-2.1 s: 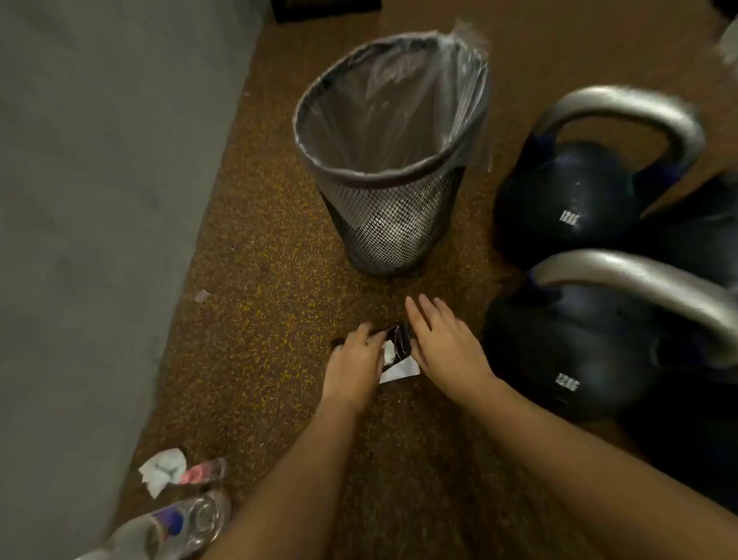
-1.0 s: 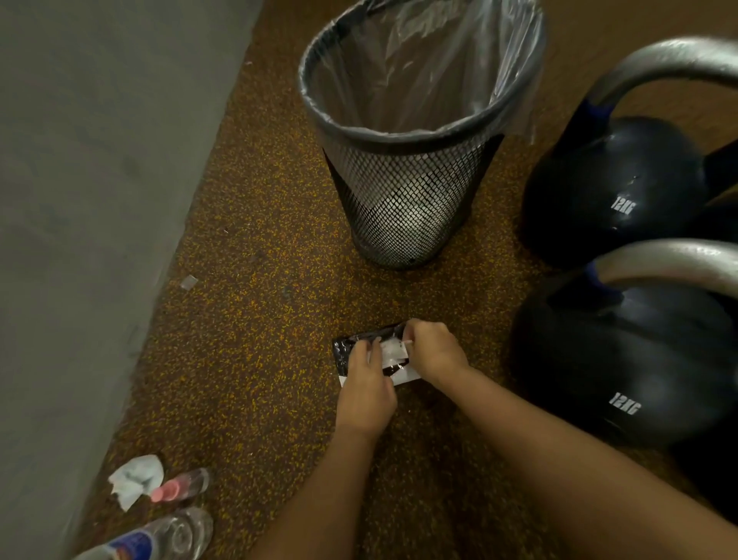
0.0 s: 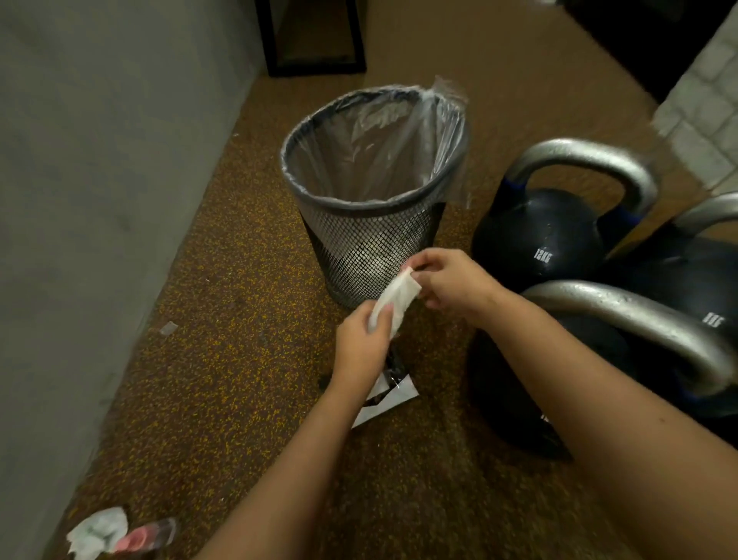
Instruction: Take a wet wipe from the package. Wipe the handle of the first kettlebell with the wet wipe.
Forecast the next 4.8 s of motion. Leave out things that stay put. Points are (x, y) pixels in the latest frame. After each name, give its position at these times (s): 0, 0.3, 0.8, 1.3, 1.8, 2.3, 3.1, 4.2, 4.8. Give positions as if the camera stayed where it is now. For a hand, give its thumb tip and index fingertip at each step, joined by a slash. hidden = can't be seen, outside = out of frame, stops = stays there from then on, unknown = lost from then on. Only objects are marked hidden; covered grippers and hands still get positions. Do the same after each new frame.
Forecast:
white wet wipe: (394, 300) (423, 252) (619, 219) outside outside outside outside outside outside
left hand: (386, 299)/(394, 310) (411, 251)/(430, 259) (585, 217)/(589, 163) outside outside outside outside outside outside
right hand: (414, 267)/(403, 264) (434, 256)/(428, 255) (641, 236)/(637, 188) outside outside outside outside outside outside

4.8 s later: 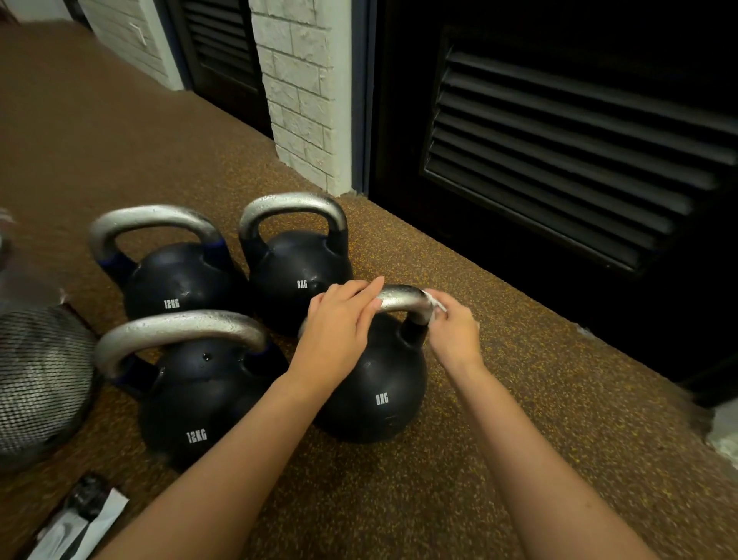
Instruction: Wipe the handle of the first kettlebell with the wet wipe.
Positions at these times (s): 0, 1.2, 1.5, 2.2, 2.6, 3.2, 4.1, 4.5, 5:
white wet wipe: (436, 303) (418, 298) (427, 306) (428, 297) (425, 300) (419, 304) (430, 308) (418, 323) (422, 320)
right hand: (436, 309)/(420, 288) (426, 340)/(422, 293) (432, 332)/(431, 293) (437, 304)/(411, 285) (435, 318)/(422, 280) (428, 343)/(424, 296) (439, 319)/(426, 286) (429, 361)/(419, 309) (414, 327)/(418, 326)

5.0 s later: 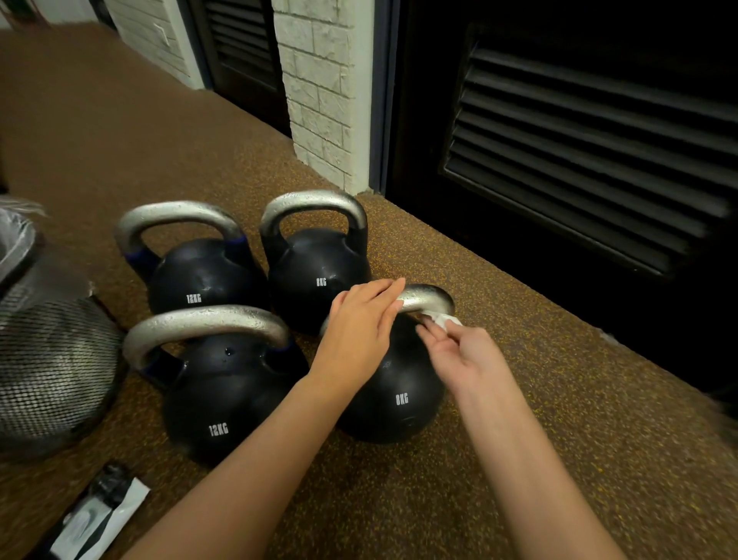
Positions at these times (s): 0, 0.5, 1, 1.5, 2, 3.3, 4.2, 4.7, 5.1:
white wet wipe: (444, 321) (437, 317) (443, 320) (446, 293) (410, 283) (434, 305) (423, 283) (414, 287) (408, 286)
left hand: (395, 302)/(401, 278) (394, 301)/(401, 278) (393, 302)/(399, 278) (401, 310)/(398, 279) (383, 313)/(383, 285) (381, 310)/(383, 284) stops
right hand: (437, 327)/(439, 327) (439, 333)/(437, 328) (444, 331)/(443, 326) (458, 315)/(448, 277) (439, 323)/(420, 273) (444, 360)/(436, 303) (435, 302)/(404, 283) (443, 303)/(408, 283) (435, 319)/(410, 279)

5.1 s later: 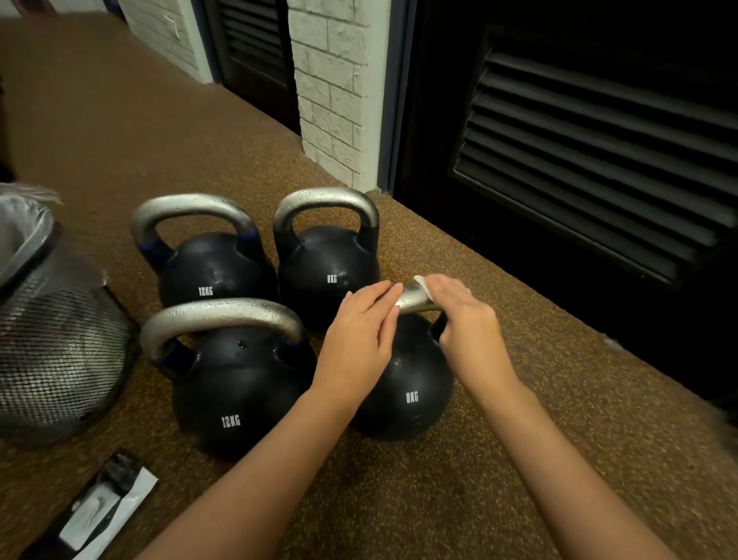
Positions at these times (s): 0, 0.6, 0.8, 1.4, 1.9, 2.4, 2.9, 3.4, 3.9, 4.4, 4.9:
white wet wipe: (422, 285) (462, 345) (446, 315) (434, 317) (441, 318) (420, 286) (432, 294) (414, 284) (424, 285) (437, 347) (433, 317)
right hand: (448, 318)/(424, 278) (464, 356)/(464, 330) (440, 325)/(437, 318) (432, 323)/(422, 319) (448, 328)/(440, 316) (434, 341)/(419, 287) (453, 347)/(434, 292) (446, 309)/(417, 274) (439, 342)/(420, 286) (437, 357)/(440, 323) (432, 327)/(431, 311)

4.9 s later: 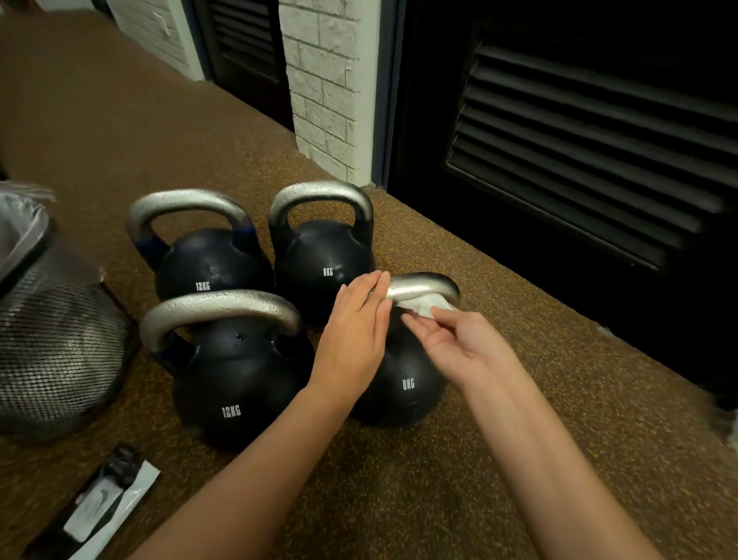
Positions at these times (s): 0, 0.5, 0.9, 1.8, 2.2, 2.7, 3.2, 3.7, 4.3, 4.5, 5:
white wet wipe: (427, 305) (419, 306) (444, 255) (385, 285) (391, 282) (383, 280) (377, 275) (379, 292) (370, 281) (368, 283) (357, 285)
left hand: (385, 298)/(387, 271) (384, 301)/(385, 272) (350, 284)/(344, 249) (388, 333)/(387, 290) (391, 301)/(387, 282) (385, 304)/(391, 283) (363, 303)/(376, 280) (371, 319)/(389, 298) (363, 284)/(371, 273) (362, 286)/(373, 274) (344, 302)/(353, 281)
right hand: (426, 314)/(425, 300) (417, 315)/(414, 305) (458, 273)/(454, 234) (439, 301)/(415, 255) (417, 295)/(412, 260) (416, 297)/(414, 259) (416, 295)/(410, 262) stops

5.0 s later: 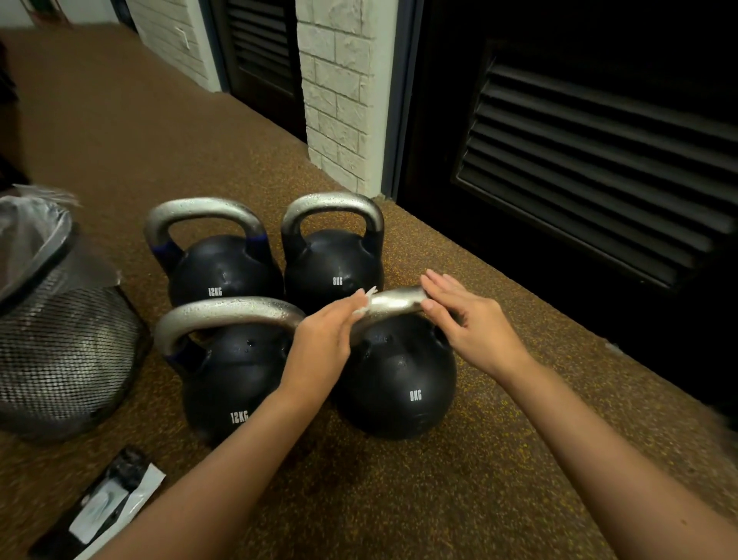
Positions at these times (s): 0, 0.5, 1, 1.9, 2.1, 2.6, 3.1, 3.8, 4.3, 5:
white wet wipe: (368, 296) (377, 305) (380, 317) (380, 309) (384, 294) (353, 308) (350, 311) (354, 315) (349, 316) (351, 331)
left hand: (355, 312)/(365, 291) (367, 336)/(385, 311) (365, 348)/(387, 327) (376, 337)/(390, 310) (373, 321)/(383, 294) (349, 324)/(351, 298) (348, 327)/(351, 301) (354, 341)/(357, 306) (348, 341)/(350, 307) (352, 363)/(358, 327)

